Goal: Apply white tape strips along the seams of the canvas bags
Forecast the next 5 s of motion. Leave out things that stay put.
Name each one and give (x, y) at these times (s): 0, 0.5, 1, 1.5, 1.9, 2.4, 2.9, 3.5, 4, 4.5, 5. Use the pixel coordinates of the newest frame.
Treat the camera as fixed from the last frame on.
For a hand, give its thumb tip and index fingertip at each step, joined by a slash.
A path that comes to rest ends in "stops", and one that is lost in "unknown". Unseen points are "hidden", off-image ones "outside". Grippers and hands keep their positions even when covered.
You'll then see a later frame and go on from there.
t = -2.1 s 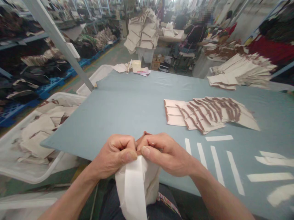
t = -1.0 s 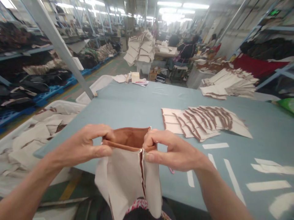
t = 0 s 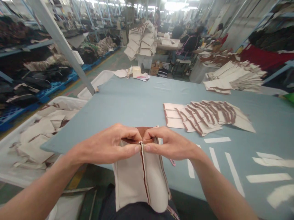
cream canvas bag with brown lining: (140, 170) (141, 170) (131, 183) (121, 177) (122, 167) (126, 153) (128, 153) (131, 158) (128, 161) (125, 160) (125, 157)
left hand: (141, 146)/(136, 154) (137, 148)/(136, 154) (127, 155)/(125, 161) (124, 153)/(120, 159) (122, 144)/(122, 149) (124, 135)/(121, 141) (125, 132)/(128, 136) (120, 145)/(134, 144) (116, 145)/(125, 142) (123, 141)/(117, 150) (130, 135)/(120, 149)
right hand: (142, 149)/(150, 150) (142, 151)/(149, 154) (139, 149)/(138, 153) (137, 146)/(135, 157) (133, 141)/(132, 146) (132, 139)/(134, 137) (135, 136)/(136, 138) (131, 143)/(132, 143) (132, 148)/(132, 147) (129, 147)/(135, 146) (133, 144)/(135, 145)

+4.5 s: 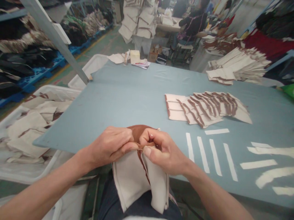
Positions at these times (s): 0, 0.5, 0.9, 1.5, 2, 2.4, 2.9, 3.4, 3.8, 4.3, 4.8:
cream canvas bag with brown lining: (140, 169) (139, 165) (145, 162) (142, 178) (152, 196) (161, 204) (167, 211) (169, 202) (167, 204) (163, 206) (168, 211)
left hand: (136, 147)/(126, 153) (146, 141)/(131, 154) (154, 139)/(137, 151) (141, 140)/(132, 152) (134, 161)/(123, 177) (131, 159)/(136, 158) (151, 165)/(156, 173) (156, 157)/(155, 172) (162, 160)/(154, 176) (163, 163)/(146, 177) (157, 165)/(150, 185)
right hand: (143, 153)/(150, 151) (145, 147)/(148, 148) (151, 142)/(155, 147) (162, 134)/(170, 145) (174, 156)/(177, 157) (171, 192)/(180, 181) (162, 179)/(170, 176) (167, 163)/(170, 165) (163, 171)/(168, 168) (161, 178)/(164, 171) (170, 172)/(167, 173)

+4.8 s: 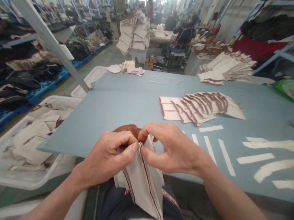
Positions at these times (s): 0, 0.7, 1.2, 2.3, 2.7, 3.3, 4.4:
cream canvas bag with brown lining: (140, 173) (143, 172) (143, 169) (131, 169) (134, 170) (137, 169) (135, 174)
left hand: (135, 142)/(129, 158) (140, 141)/(130, 157) (140, 147)/(136, 158) (128, 139)/(118, 153) (129, 143)/(127, 151) (129, 144)/(126, 153) (125, 151)/(120, 159)
right hand: (145, 148)/(142, 147) (144, 146)/(146, 149) (143, 145)/(145, 150) (134, 141)/(134, 144) (133, 139)/(133, 143) (135, 140)/(135, 144) (135, 148)/(135, 152)

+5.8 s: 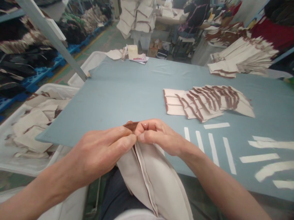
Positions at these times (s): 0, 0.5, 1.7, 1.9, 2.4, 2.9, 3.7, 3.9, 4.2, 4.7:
cream canvas bag with brown lining: (149, 172) (151, 163) (146, 146) (142, 146) (137, 149) (134, 153) (122, 158) (111, 157) (114, 154) (129, 148)
left hand: (126, 143)/(134, 146) (127, 137)/(136, 139) (135, 127)/(140, 127) (136, 125)/(134, 135) (137, 124)/(133, 135) (134, 137)/(120, 142) (108, 138)/(94, 148) (88, 136)/(71, 150) (90, 125)/(94, 134) (121, 128)/(124, 135)
right hand: (140, 139)/(141, 143) (141, 139)/(142, 141) (147, 130)/(150, 131) (148, 130)/(150, 133) (145, 127)/(145, 131) (136, 138)/(143, 135) (133, 148)/(145, 138) (137, 150)/(150, 137) (125, 137)/(137, 137) (128, 133)/(134, 137)

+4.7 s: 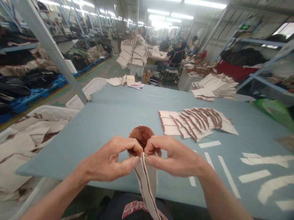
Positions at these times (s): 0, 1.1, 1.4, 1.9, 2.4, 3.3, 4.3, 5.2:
cream canvas bag with brown lining: (146, 174) (141, 202) (142, 210) (148, 218) (151, 215) (149, 201) (148, 206) (149, 192)
left hand: (137, 155)/(139, 162) (141, 172)/(137, 189) (143, 180)/(136, 200) (150, 196)/(140, 210) (146, 195)/(145, 208) (140, 174)/(138, 183) unknown
right hand: (144, 159)/(149, 163) (148, 177)/(150, 179) (146, 184)/(152, 188) (150, 197)/(157, 198) (154, 189)/(154, 196) (149, 169)/(150, 175) (146, 176)/(150, 179) (145, 166)/(150, 171)

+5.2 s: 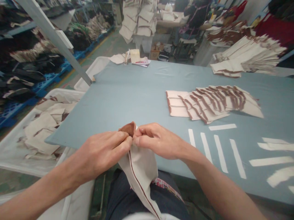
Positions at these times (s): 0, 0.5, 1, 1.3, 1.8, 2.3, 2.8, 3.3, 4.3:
cream canvas bag with brown lining: (139, 167) (149, 165) (149, 165) (145, 166) (151, 164) (142, 154) (141, 167) (141, 171) (128, 159)
left hand: (122, 146)/(131, 150) (125, 147)/(141, 142) (134, 145)/(141, 150) (138, 147)/(137, 157) (146, 143)/(135, 153) (140, 137)/(136, 150) (144, 154)/(130, 163) (143, 157)/(129, 165) (111, 127)/(104, 137)
right hand: (136, 143)/(142, 147) (133, 143)/(142, 146) (148, 148)/(151, 152) (148, 150)/(152, 155) (152, 142)/(152, 149) (152, 137)/(150, 144) (139, 152)/(149, 154) (137, 155)/(147, 154) (150, 119)/(157, 126)

